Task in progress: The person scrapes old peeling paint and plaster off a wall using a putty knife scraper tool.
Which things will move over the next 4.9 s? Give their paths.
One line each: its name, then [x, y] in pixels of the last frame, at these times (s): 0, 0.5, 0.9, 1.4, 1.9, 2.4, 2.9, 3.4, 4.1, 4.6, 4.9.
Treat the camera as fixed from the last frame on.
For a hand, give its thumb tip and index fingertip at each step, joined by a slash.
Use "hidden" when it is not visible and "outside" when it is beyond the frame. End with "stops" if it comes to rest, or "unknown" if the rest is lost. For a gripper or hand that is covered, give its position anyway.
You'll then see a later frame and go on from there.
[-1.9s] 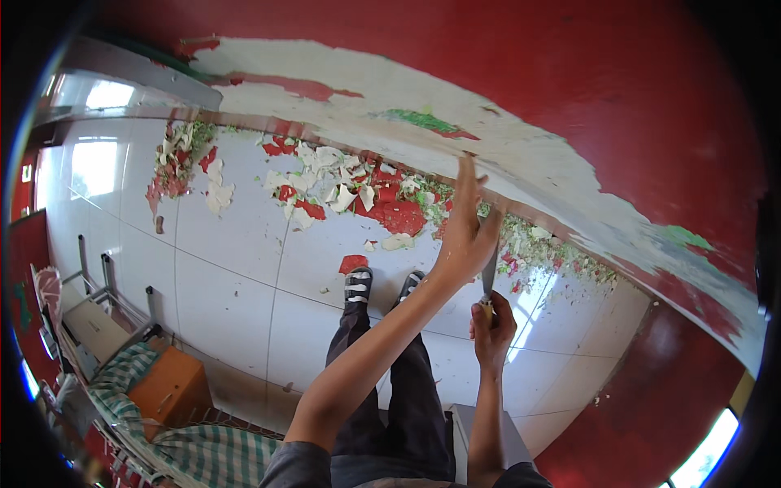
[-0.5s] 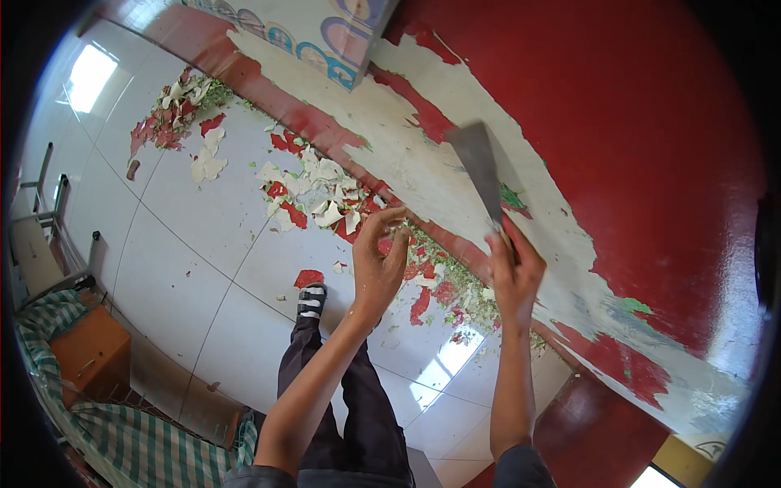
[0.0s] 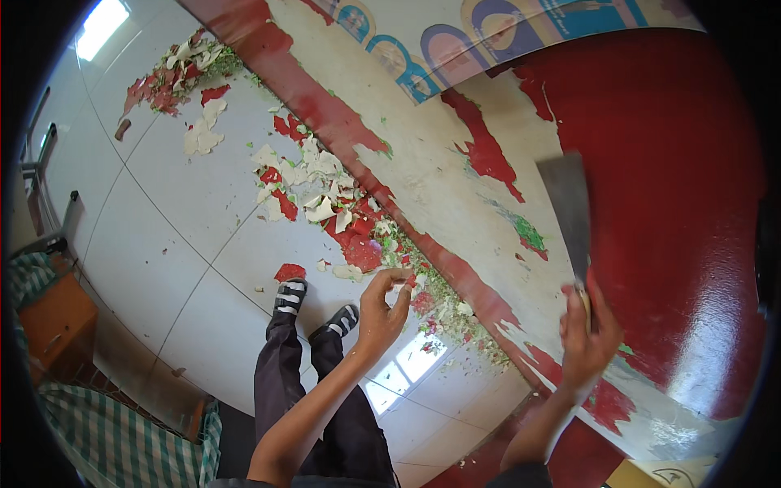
metal putty knife scraper: [575, 238] [527, 223] [464, 309] [461, 314] [460, 317] [460, 318] [457, 325] [483, 265] [513, 228] [514, 238] [515, 239]
left hand: [408, 285]/[409, 272] [433, 183]/[424, 161] [454, 101]/[443, 94] [437, 98]/[444, 104] [447, 105]/[446, 103] [447, 100]/[444, 101] [453, 105]/[451, 101] [451, 97]/[447, 97] [459, 104]/[456, 103] [463, 117]/[462, 111] [430, 96]/[442, 119]
right hand: [564, 283]/[570, 258] [512, 277]/[516, 260] [451, 349]/[458, 333] [445, 355]/[455, 336] [447, 358]/[456, 341] [446, 359]/[454, 342] [443, 363]/[451, 348] [463, 315]/[475, 299] [489, 280]/[499, 264] [492, 289]/[504, 269] [492, 291]/[504, 271]

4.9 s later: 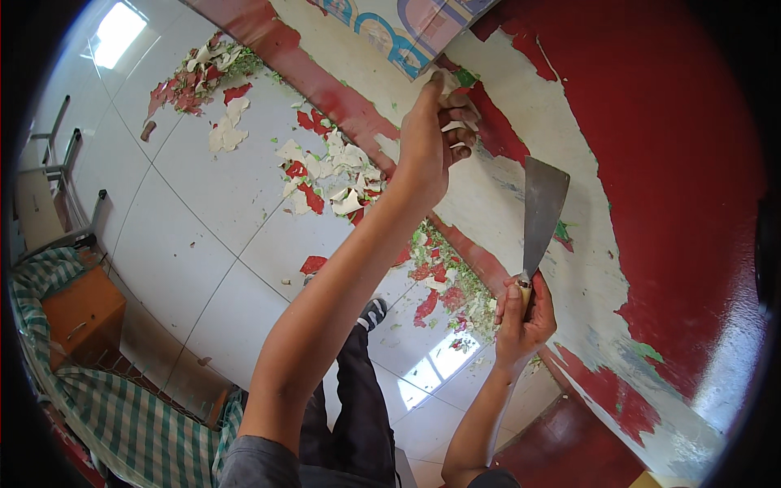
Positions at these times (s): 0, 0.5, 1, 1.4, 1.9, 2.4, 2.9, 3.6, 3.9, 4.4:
metal putty knife scraper: [539, 229] [535, 242] [544, 241] [548, 229] [546, 244] [549, 248] [548, 258] [548, 257] [551, 257] [553, 260]
left hand: [435, 76]/[452, 99] [462, 81]/[469, 94] [469, 100]/[470, 112] [476, 93]/[487, 112] [471, 92]/[475, 103] [465, 85]/[469, 103] [462, 87]/[469, 100] [464, 92]/[482, 106] [470, 88]/[481, 100] [476, 101]/[487, 119]
right hand: [513, 287]/[527, 266] [510, 299]/[525, 276] [516, 300]/[530, 278] [519, 291]/[530, 271] [519, 302]/[531, 280] [518, 306]/[532, 286] [519, 315]/[534, 295] [516, 317]/[531, 294] [519, 317]/[533, 296] [522, 318]/[537, 298]

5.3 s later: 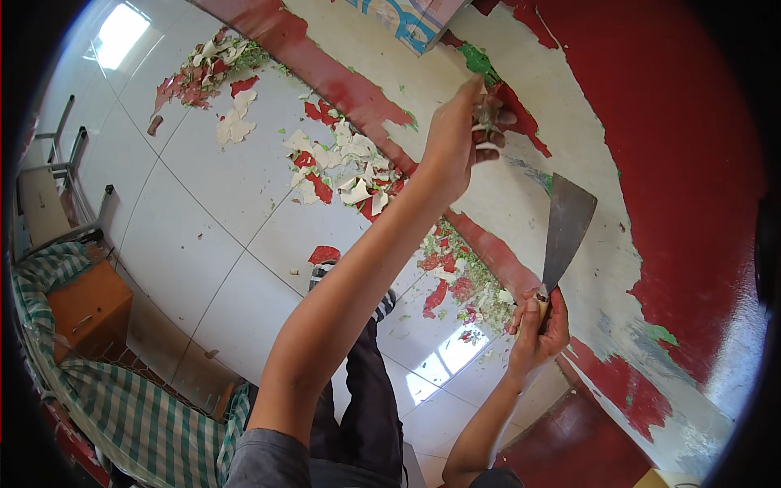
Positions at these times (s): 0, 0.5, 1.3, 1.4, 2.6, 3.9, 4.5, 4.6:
left hand: [482, 83]/[496, 106] [486, 82]/[497, 99] [482, 81]/[482, 96] [482, 79]/[485, 96] [493, 116]/[497, 128] [457, 196]/[438, 197] [497, 99]/[484, 116] [498, 96]/[492, 111]

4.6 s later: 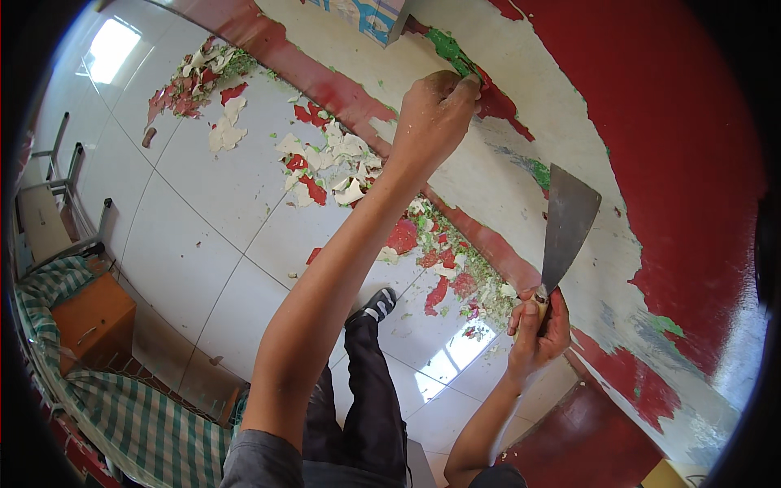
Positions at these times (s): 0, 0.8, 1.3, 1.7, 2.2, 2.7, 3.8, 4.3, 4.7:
metal putty knife scraper: [564, 237] [563, 243] [565, 247] [564, 250] [564, 259] [565, 266] [560, 268] [557, 266] [547, 264]
left hand: [475, 81]/[472, 99] [454, 84]/[473, 101] [458, 81]/[449, 88] [489, 76]/[474, 74] [470, 68]/[476, 84] [466, 82]/[473, 90] [479, 92]/[473, 104] [474, 77]/[483, 100] [477, 79]/[479, 94]
right hand: [531, 303]/[543, 279] [530, 308]/[543, 285] [532, 310]/[546, 287] [530, 314]/[547, 288] [530, 320]/[543, 298] [530, 325]/[548, 303] [525, 325]/[542, 306] [523, 324]/[540, 305] [512, 318]/[529, 300]

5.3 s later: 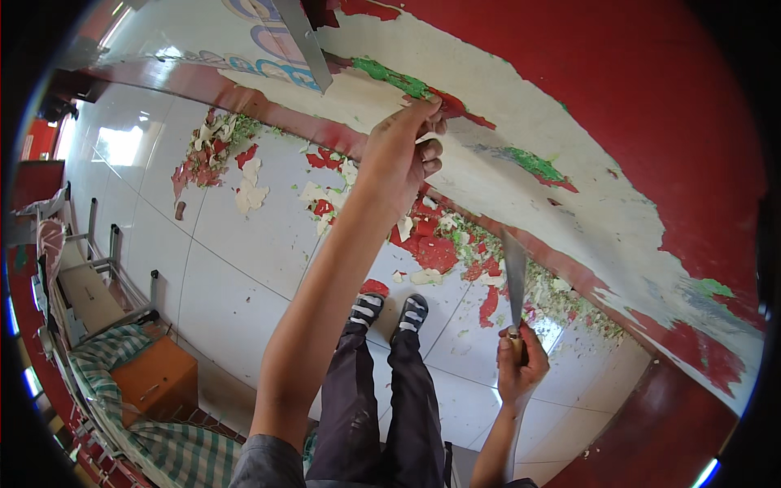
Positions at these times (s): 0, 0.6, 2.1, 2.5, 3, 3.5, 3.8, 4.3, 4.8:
metal putty knife scraper: [516, 290] [502, 262] [521, 144] [520, 142] [521, 142] [522, 141] [526, 142] [534, 132] [514, 114]
left hand: [432, 106]/[436, 118] [435, 115]/[420, 96] [426, 98]/[425, 100] [412, 144]/[423, 138] [432, 85]/[432, 79] [404, 142]/[407, 142] [414, 96]/[424, 88] [454, 110]/[434, 76] [460, 115]/[451, 80]
right hand: [503, 339]/[515, 321] [484, 308]/[494, 286] [511, 188]/[514, 175] [508, 184]/[511, 172] [510, 185]/[512, 175] [509, 182]/[512, 172] [511, 181]/[516, 167] [525, 165]/[527, 164] [515, 146]/[542, 107]

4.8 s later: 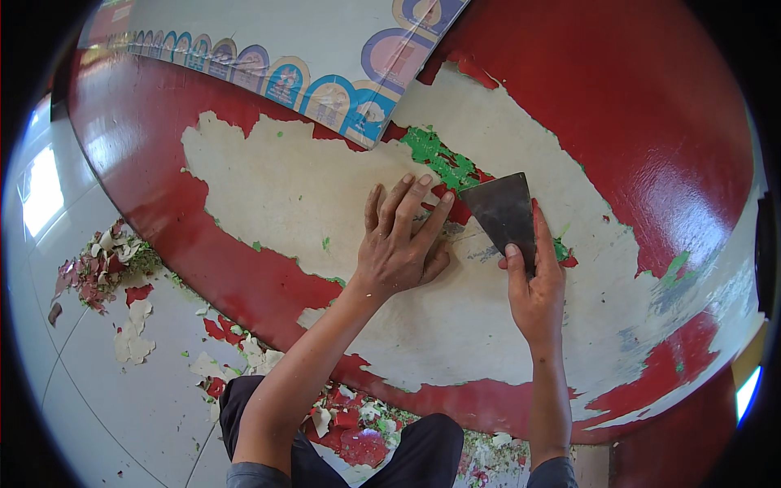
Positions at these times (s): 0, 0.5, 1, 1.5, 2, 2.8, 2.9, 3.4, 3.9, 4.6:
metal putty knife scraper: [508, 218] [503, 215] [507, 214] [500, 216] [508, 215] [495, 210] stops
left hand: [437, 244]/[446, 197] [439, 245]/[450, 202] [439, 246]/[452, 199] [437, 245]/[446, 203] [436, 246]/[439, 198] [441, 246]/[444, 194] [439, 248]/[442, 195] [441, 248]/[433, 186] [443, 249]/[443, 193] [441, 248]/[431, 187]
right hand: [512, 248]/[531, 205] [512, 245]/[526, 202] [516, 243]/[531, 203] [510, 245]/[520, 203] [520, 243]/[533, 198] [504, 241]/[515, 201] [502, 242]/[513, 202] [506, 243]/[523, 200] stops

